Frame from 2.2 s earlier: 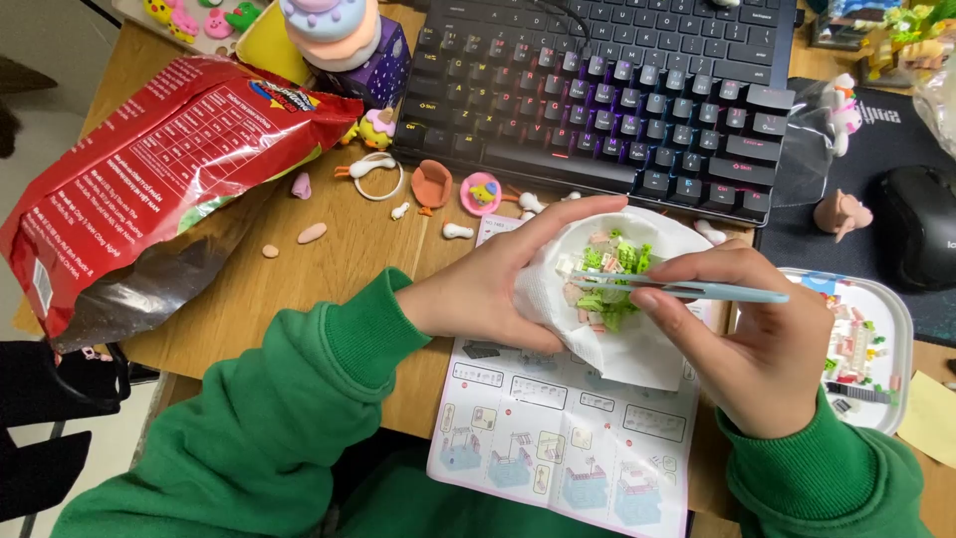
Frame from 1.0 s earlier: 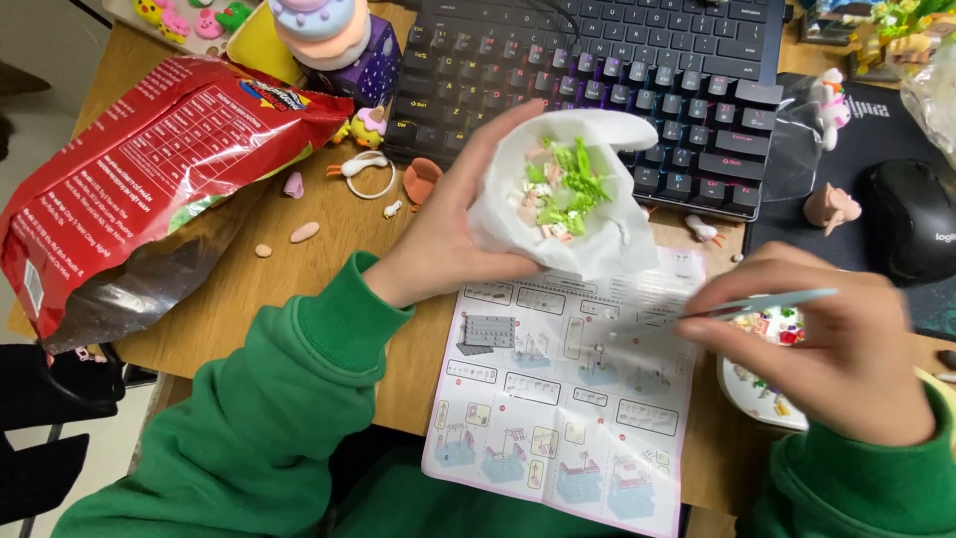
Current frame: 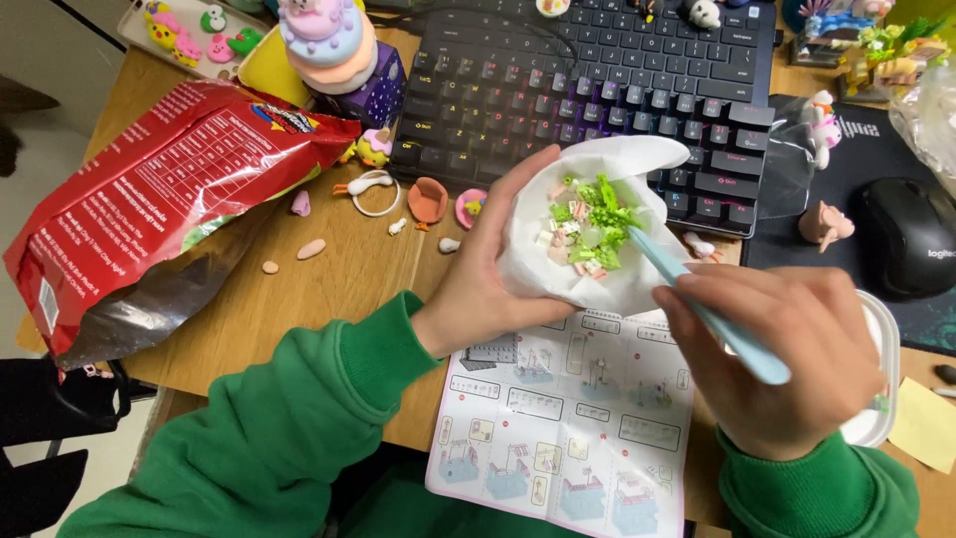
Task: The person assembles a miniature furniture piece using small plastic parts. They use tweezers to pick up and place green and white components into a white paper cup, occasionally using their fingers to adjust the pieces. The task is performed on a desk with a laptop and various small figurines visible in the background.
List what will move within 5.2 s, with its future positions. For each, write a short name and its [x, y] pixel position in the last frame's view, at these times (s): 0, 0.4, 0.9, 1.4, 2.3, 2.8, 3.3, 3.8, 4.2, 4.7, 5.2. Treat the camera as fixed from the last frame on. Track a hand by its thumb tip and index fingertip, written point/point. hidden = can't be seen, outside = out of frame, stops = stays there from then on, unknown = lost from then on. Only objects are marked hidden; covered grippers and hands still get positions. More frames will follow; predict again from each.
white paper-lined cup of small plastic parts: [592, 224] [599, 242] [600, 251] [600, 252] [598, 244] [592, 240] [593, 235] [569, 202] [580, 218] [597, 244] [601, 255]
light blue tweezers: [702, 302] [670, 337] [725, 304] [716, 298] [716, 279] [691, 280] [726, 289] [690, 376] [785, 348] [694, 275] [672, 288]
left hand: [583, 302]/[552, 155] [592, 318]/[569, 170] [591, 329]/[575, 177] [591, 325]/[573, 176] [583, 320]/[572, 174] [582, 312]/[566, 172] [580, 310]/[563, 166] [569, 284]/[523, 138] [574, 297]/[540, 148] [586, 321]/[570, 170] [585, 327]/[583, 178]
right hand: [663, 287]/[688, 282] [631, 329]/[654, 314] [673, 290]/[697, 285] [678, 289]/[701, 278] [673, 262]/[704, 255] [657, 267]/[679, 261] [682, 275]/[712, 268] [665, 383]/[673, 365] [738, 342]/[772, 334] [661, 263]/[674, 262] [645, 277]/[653, 271]

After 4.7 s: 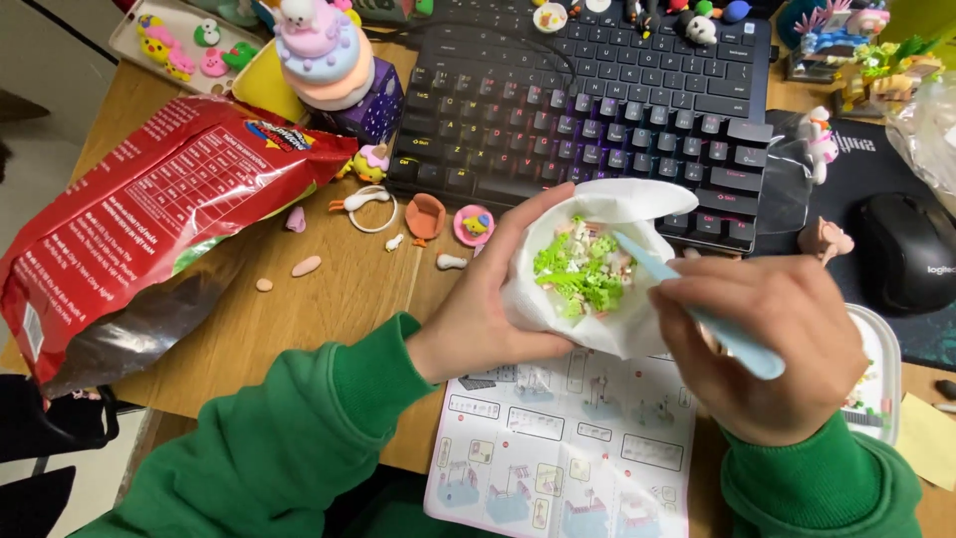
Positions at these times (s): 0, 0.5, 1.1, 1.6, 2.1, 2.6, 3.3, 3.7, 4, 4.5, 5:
white paper-lined cup of small plastic parts: [596, 266] [600, 278] [602, 285] [604, 286] [604, 290] [605, 293] [605, 288] [603, 288] [605, 289] [599, 273] [527, 172]
light blue tweezers: [695, 300] [673, 313] [684, 305] [701, 297] [702, 299] [693, 299] [692, 300] [688, 299] [682, 298] [733, 318] [683, 395]
left hand: [585, 344]/[567, 191] [584, 350]/[581, 200] [585, 354]/[586, 209] [578, 356]/[586, 210] [583, 361]/[592, 214] [582, 359]/[592, 215] [585, 357]/[589, 212] [581, 354]/[589, 211] [581, 357]/[591, 213] [583, 342]/[576, 195] [528, 252]/[465, 106]
right hand: [661, 287]/[675, 287] [645, 301]/[653, 295] [645, 291]/[672, 285] [663, 281]/[681, 276] [663, 284]/[685, 283] [651, 289]/[676, 283] [649, 288]/[678, 281] [646, 290]/[671, 281] [645, 288]/[668, 279] [676, 297]/[715, 289] [652, 396]/[668, 380]

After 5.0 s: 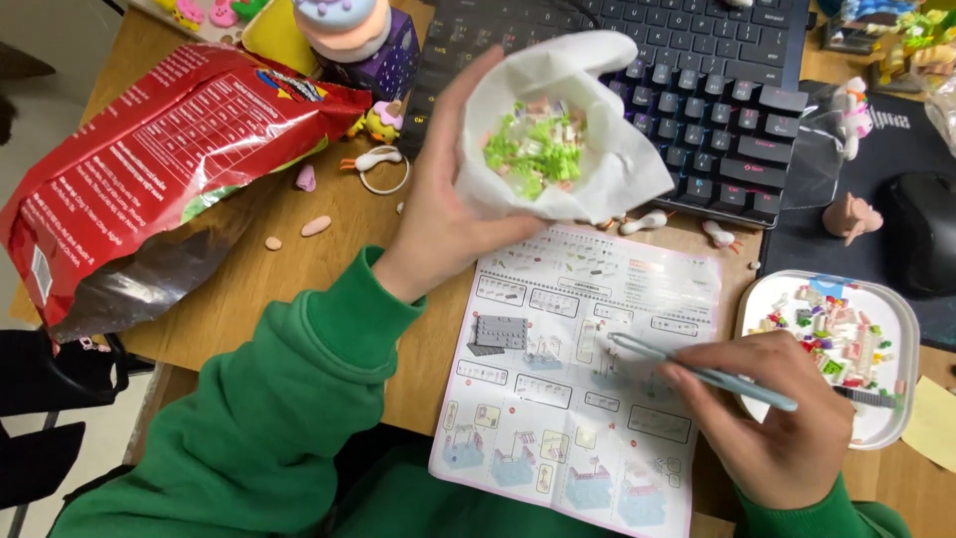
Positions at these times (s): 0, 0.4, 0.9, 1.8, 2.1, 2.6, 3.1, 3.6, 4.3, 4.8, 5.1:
white paper-lined cup of small plastic parts: [553, 131] [554, 137] [565, 152] [622, 259] stops
light blue tweezers: [702, 371] [731, 362] [771, 214] [710, 312] [734, 294] [728, 283] [732, 283] [737, 290] [718, 287] [784, 289] [763, 285]
left hand: [548, 218]/[491, 55] [558, 218]/[494, 61] [564, 232]/[517, 75] [580, 324]/[618, 173] [579, 325]/[617, 174] [579, 321]/[617, 171] [578, 320]/[617, 172] [582, 324]/[618, 173] [574, 323]/[616, 177] [579, 323]/[615, 173] [584, 322]/[614, 170]
right hand: [669, 371]/[687, 356] [695, 359]/[715, 346] [737, 207]/[769, 196] [667, 308]/[683, 295] [689, 286]/[696, 272] [684, 280]/[704, 265] [694, 268]/[714, 264] [692, 279]/[709, 272] [672, 275]/[694, 267] [739, 264]/[759, 261] [718, 271]/[744, 257]

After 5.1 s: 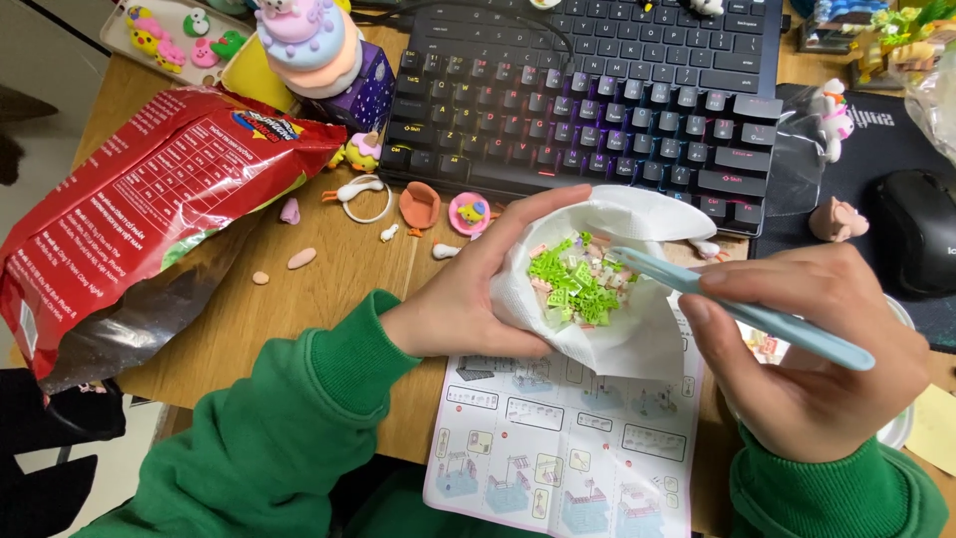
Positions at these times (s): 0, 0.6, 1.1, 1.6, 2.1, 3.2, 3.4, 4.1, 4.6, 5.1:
white paper-lined cup of small plastic parts: [593, 279] [594, 281] [586, 264] [569, 241] [568, 244] [583, 274] [589, 276] [600, 290] stops
light blue tweezers: [735, 303] [684, 314] outside outside outside outside [857, 300] [736, 306] [661, 325] [675, 342]
left hand: [561, 347]/[581, 192] [555, 346]/[583, 196] [562, 334]/[572, 187] [549, 313]/[550, 162] [546, 318]/[548, 164] [555, 338]/[576, 191] [558, 341]/[580, 194] [560, 352]/[593, 202] [563, 355]/[596, 209] [561, 358]/[595, 213]
right hand: [690, 291]/[714, 275] [642, 308]/[658, 301] outside outside outside outside [794, 280]/[818, 271] [693, 290]/[714, 282] [625, 327]/[630, 308] [635, 341]/[646, 331]

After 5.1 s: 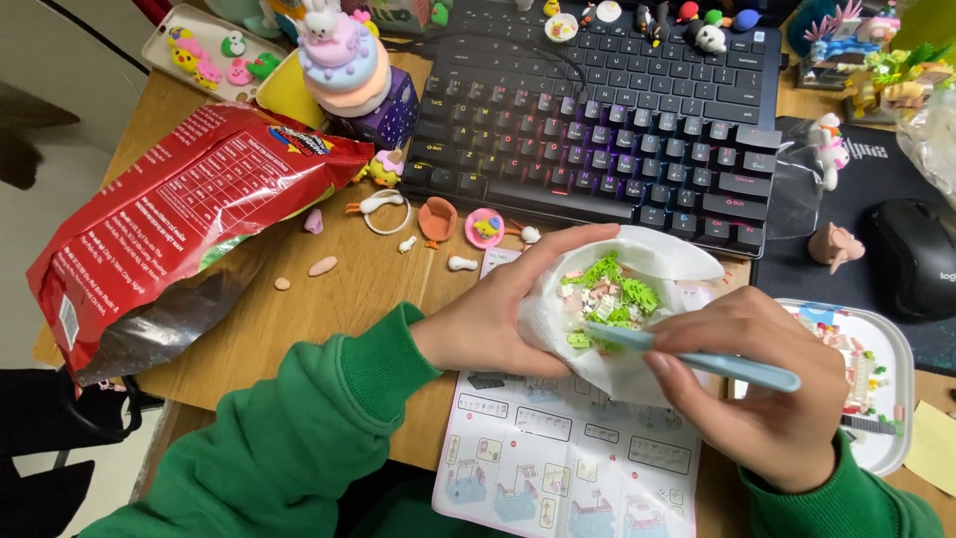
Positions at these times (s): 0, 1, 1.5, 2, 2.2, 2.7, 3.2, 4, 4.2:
white paper-lined cup of small plastic parts: [615, 311] [619, 313] [619, 309] [618, 303] [616, 298] [616, 296] [615, 296] [613, 296] [604, 280]
light blue tweezers: [689, 354] [660, 336] [682, 337] [678, 324] [672, 317] [676, 312] [671, 311] [669, 321] [727, 330]
left hand: [578, 368]/[613, 232] [587, 372]/[619, 233] [585, 366]/[615, 231] [583, 361]/[614, 227] [584, 355]/[610, 224] [583, 354]/[610, 223] [582, 355]/[609, 224] [578, 355]/[607, 224] [585, 343]/[594, 205]
right hand: [651, 352]/[662, 344] [626, 342]/[638, 323] [648, 331]/[661, 319] [640, 319]/[662, 309] [638, 315]/[658, 301] [641, 310]/[665, 293] [638, 307]/[659, 294] [634, 314]/[649, 304] [687, 319]/[710, 312]

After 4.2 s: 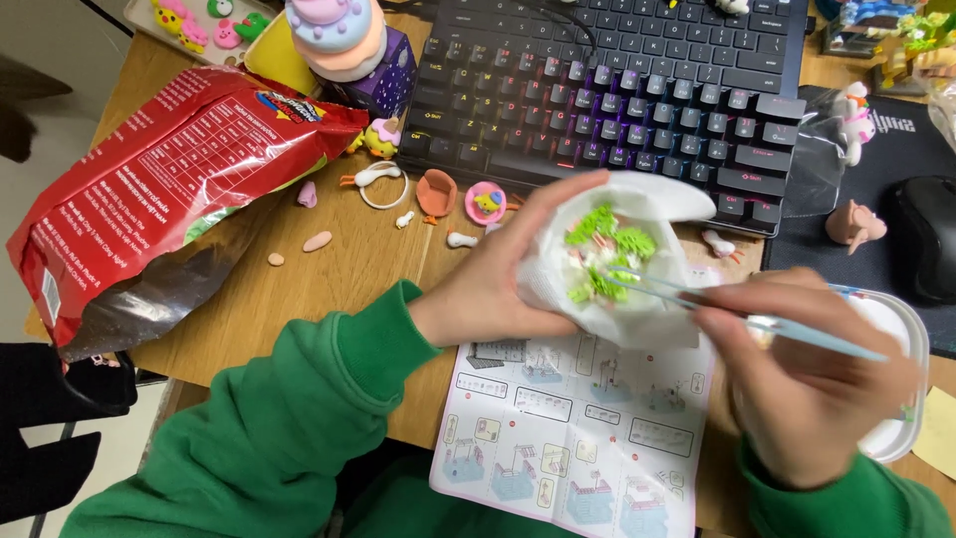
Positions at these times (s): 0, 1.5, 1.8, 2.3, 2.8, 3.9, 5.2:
white paper-lined cup of small plastic parts: [612, 260] [614, 265] [624, 293] [625, 295] [624, 292] [621, 278] [623, 268]
light blue tweezers: [742, 314] [794, 308] [720, 321] [759, 333] [719, 325] [767, 331] [737, 317]
left hand: [590, 325]/[604, 179] [582, 329]/[601, 177] [588, 356]/[626, 206] [590, 355]/[627, 210] [588, 353]/[625, 206] [584, 344]/[616, 191] [595, 337]/[609, 192]
right hand: [700, 302]/[725, 295] [757, 301]/[805, 294] [689, 329]/[717, 318] [714, 327]/[745, 323] [679, 325]/[710, 314] [717, 310]/[743, 307] [696, 301]/[727, 296]

